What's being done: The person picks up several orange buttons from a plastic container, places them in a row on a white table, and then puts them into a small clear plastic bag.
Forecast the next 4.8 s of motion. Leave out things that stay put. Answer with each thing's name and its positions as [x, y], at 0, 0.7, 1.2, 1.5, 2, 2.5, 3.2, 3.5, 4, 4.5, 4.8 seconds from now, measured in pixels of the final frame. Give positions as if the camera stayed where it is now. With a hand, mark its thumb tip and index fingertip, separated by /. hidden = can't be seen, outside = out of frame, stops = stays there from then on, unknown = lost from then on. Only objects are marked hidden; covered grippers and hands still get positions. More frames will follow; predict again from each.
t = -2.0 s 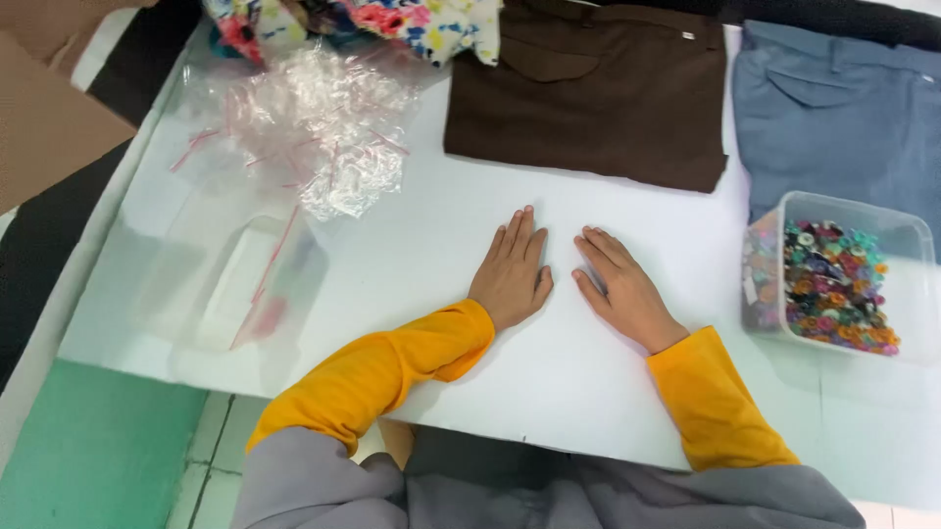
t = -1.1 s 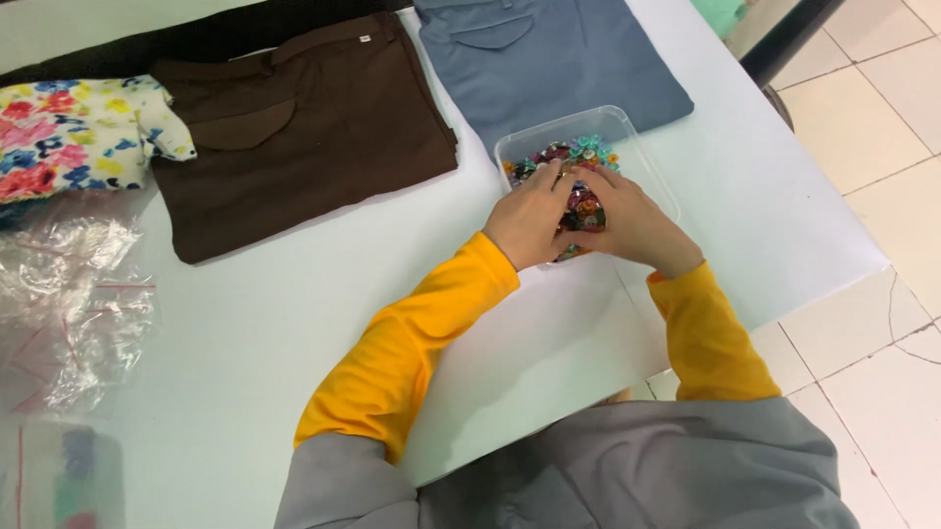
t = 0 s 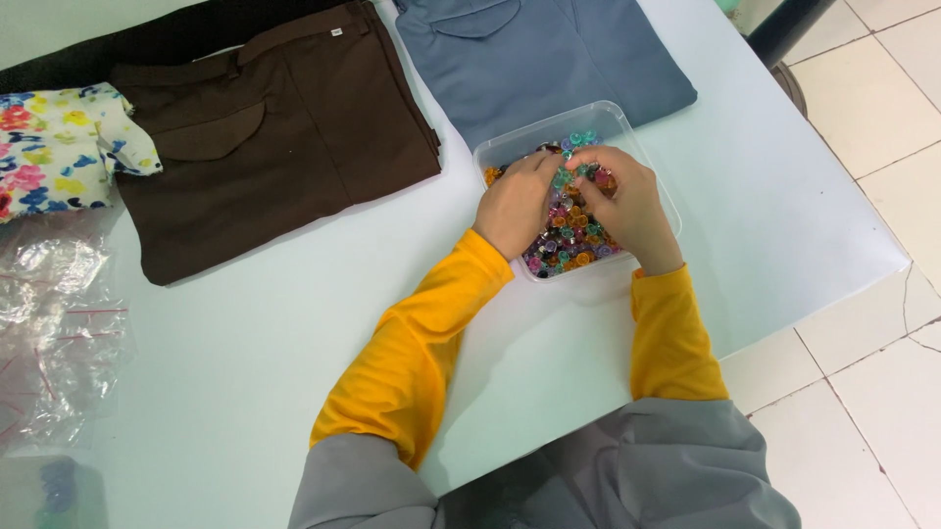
orange button: hidden hidden hidden hidden hidden hidden hidden [552, 187] [399, 248] [366, 265] [364, 265]
orange button: hidden hidden hidden hidden hidden hidden hidden hidden [417, 313] [391, 262] [394, 251]
left hand: [542, 189]/[559, 158] [550, 203]/[554, 193] [554, 221]/[559, 203] [553, 221]/[557, 204] [560, 221]/[554, 195] [557, 213]/[555, 205] [565, 223]/[566, 224] [559, 196]/[567, 185] [400, 253]/[402, 242] [365, 276]/[365, 264] [365, 278]/[367, 263]
right hand: [579, 178]/[568, 160] [576, 217]/[568, 198] [567, 224]/[570, 196] [564, 231]/[565, 199] [567, 197]/[563, 188] [576, 191]/[563, 190] [577, 180]/[580, 184] [575, 172]/[578, 178] [432, 313]/[416, 317] [391, 267]/[388, 259] [394, 257]/[386, 247]

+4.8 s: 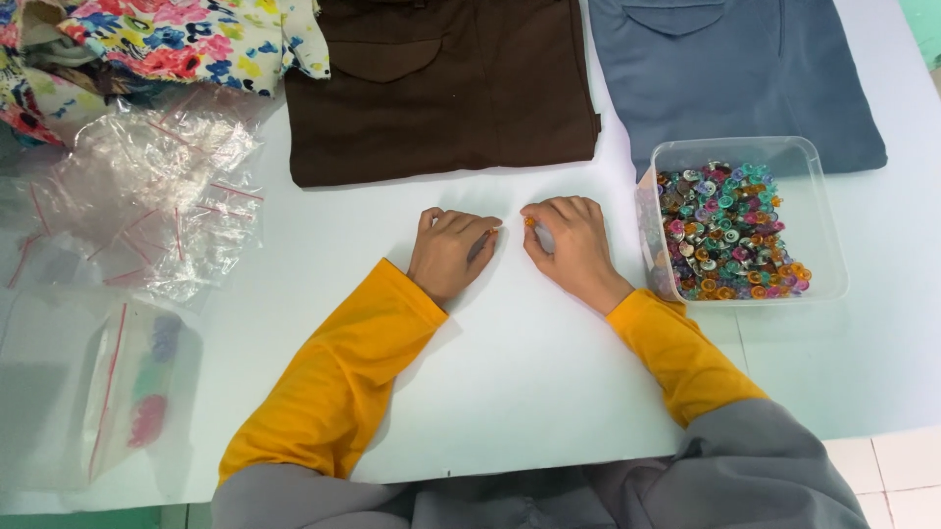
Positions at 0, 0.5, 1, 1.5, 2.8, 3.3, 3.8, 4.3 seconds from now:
orange button: hidden hidden hidden hidden hidden [705, 210] [599, 260] [435, 248]
left hand: [492, 239]/[497, 226] [488, 230]/[494, 217] [492, 232]/[497, 216] [576, 251]/[586, 228] [677, 220]/[678, 220] [705, 215]/[701, 206] [598, 255]/[597, 256] [435, 253]/[435, 242]
right hand: [527, 228]/[524, 216] [529, 230]/[526, 215] [532, 228]/[531, 213] [621, 244]/[625, 217] [703, 244]/[694, 235] [746, 205]/[742, 197] [624, 275]/[619, 281] [480, 280]/[476, 272]

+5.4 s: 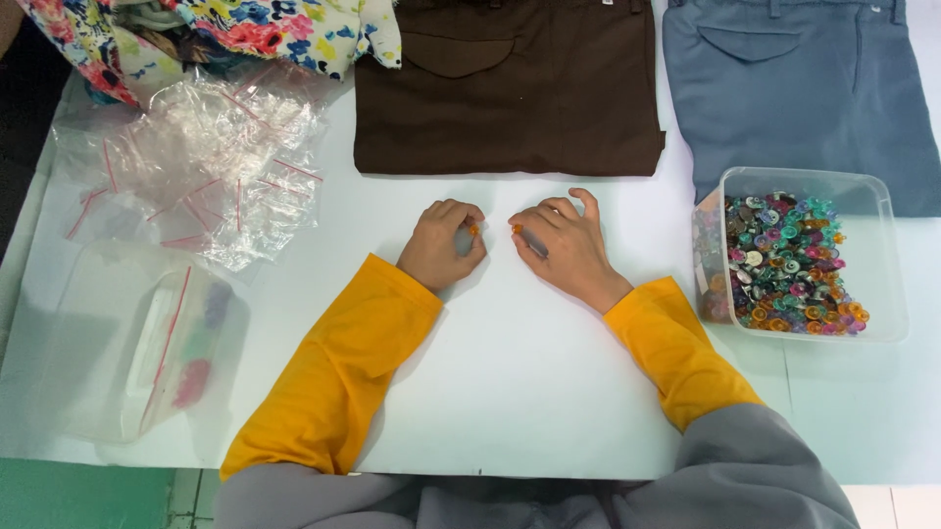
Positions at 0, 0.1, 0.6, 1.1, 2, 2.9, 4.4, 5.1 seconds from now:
left hand: [477, 239]/[481, 222] [478, 240]/[482, 224] [478, 241]/[483, 227] [590, 283]/[607, 258] [734, 250]/[753, 232] [744, 282]/[748, 273] [777, 256]/[795, 228] [771, 244]/[765, 234]
right hand: [514, 233]/[515, 226] [514, 232]/[514, 225] [514, 234]/[516, 222] [600, 287]/[600, 275] [767, 266]/[774, 241] [824, 256]/[813, 246] [806, 252]/[813, 241] [866, 248]/[870, 242]

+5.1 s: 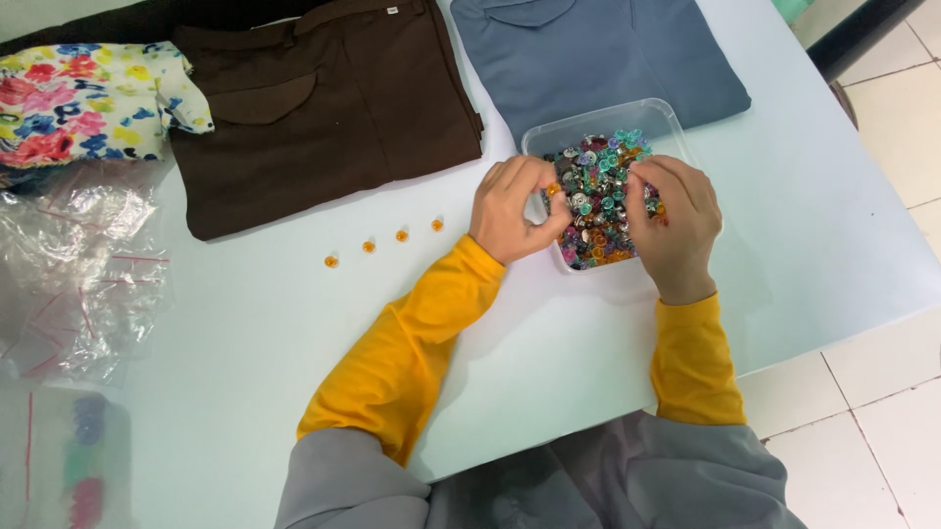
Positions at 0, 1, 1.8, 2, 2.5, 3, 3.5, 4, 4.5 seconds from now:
orange button: [551, 190] [407, 256] [406, 249] stops
left hand: [563, 195]/[555, 187] [407, 266]/[407, 250] [404, 258]/[398, 247] [404, 259]/[398, 249] [504, 242]/[502, 221] [571, 233]/[570, 229] [569, 219]/[562, 223] [578, 218]/[573, 211] [559, 174]/[565, 152]
right hand: [636, 173]/[634, 168] [446, 247]/[440, 240] [448, 246]/[446, 222] [446, 246]/[444, 223] [526, 213]/[525, 198] [592, 248]/[598, 228] [601, 224]/[596, 219] [592, 217]/[599, 211] [612, 192]/[610, 184]

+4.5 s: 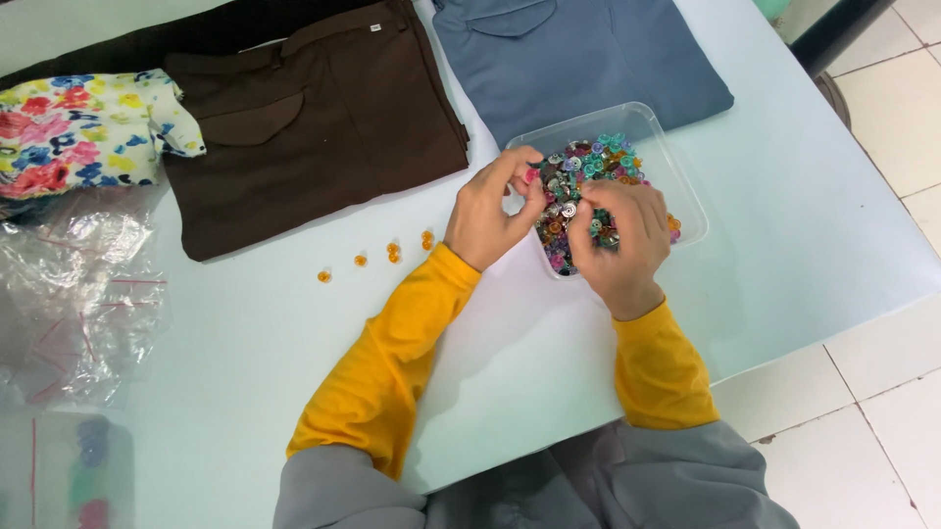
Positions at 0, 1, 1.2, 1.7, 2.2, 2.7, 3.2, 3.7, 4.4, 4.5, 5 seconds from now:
pink button: [531, 175] [345, 298] [387, 296] hidden hidden hidden hidden hidden hidden hidden hidden
orange button: hidden [398, 274] [427, 270] hidden hidden hidden hidden [367, 271] stops
orange button: hidden hidden hidden hidden hidden [349, 268] [324, 283] stops
left hand: [535, 181]/[540, 159] [347, 303]/[341, 292] [394, 302]/[390, 293] [547, 220]/[555, 215] [558, 214]/[558, 216] [351, 275]/[344, 263] [321, 300]/[317, 290] [326, 294]/[312, 266] [325, 290]/[319, 272] [327, 291]/[319, 272] [325, 293]/[308, 268]
right hand: [586, 197]/[583, 190] [388, 279]/[381, 272] [419, 271]/[408, 270] [576, 223]/[572, 215] [568, 204]/[564, 203] [382, 277]/[375, 271] [351, 282]/[352, 278] [349, 283]/[343, 257] [344, 280]/[343, 267] stops

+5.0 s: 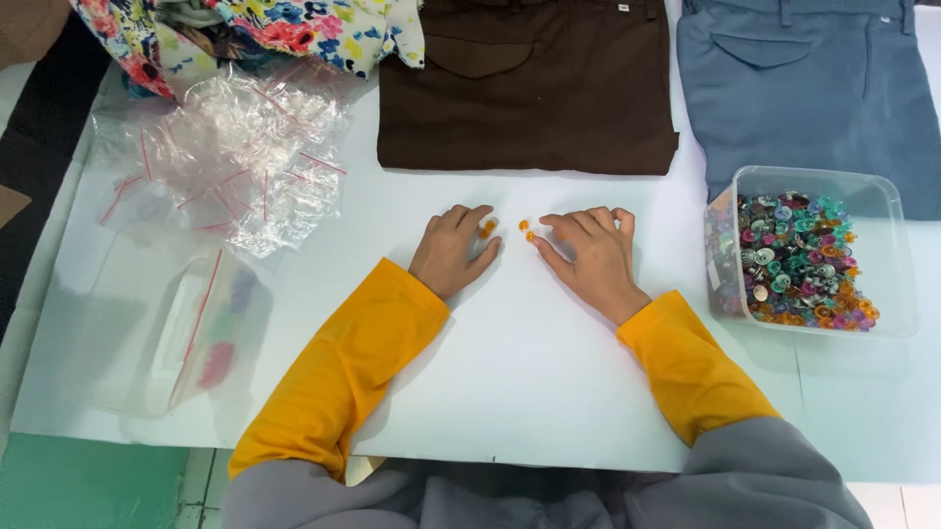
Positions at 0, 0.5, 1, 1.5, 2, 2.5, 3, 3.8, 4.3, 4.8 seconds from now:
orange button: hidden hidden hidden hidden hidden hidden [846, 230] [470, 239] [454, 220] [451, 223]
left hand: [496, 240]/[489, 210] [654, 290]/[670, 267] [750, 276]/[752, 261] [765, 243]/[749, 245] [771, 233]/[763, 232] [763, 233]/[783, 221] [757, 202]/[788, 192] [444, 229]/[439, 221] [445, 231]/[443, 208] [437, 238]/[431, 213]
right hand: [538, 237]/[543, 222] [701, 271]/[701, 256] [755, 302]/[782, 253] [781, 272]/[794, 241] [819, 255]/[818, 230] [780, 274]/[779, 256] [845, 233]/[835, 222] [471, 240]/[471, 237] [461, 221]/[454, 211] [461, 237]/[453, 229]

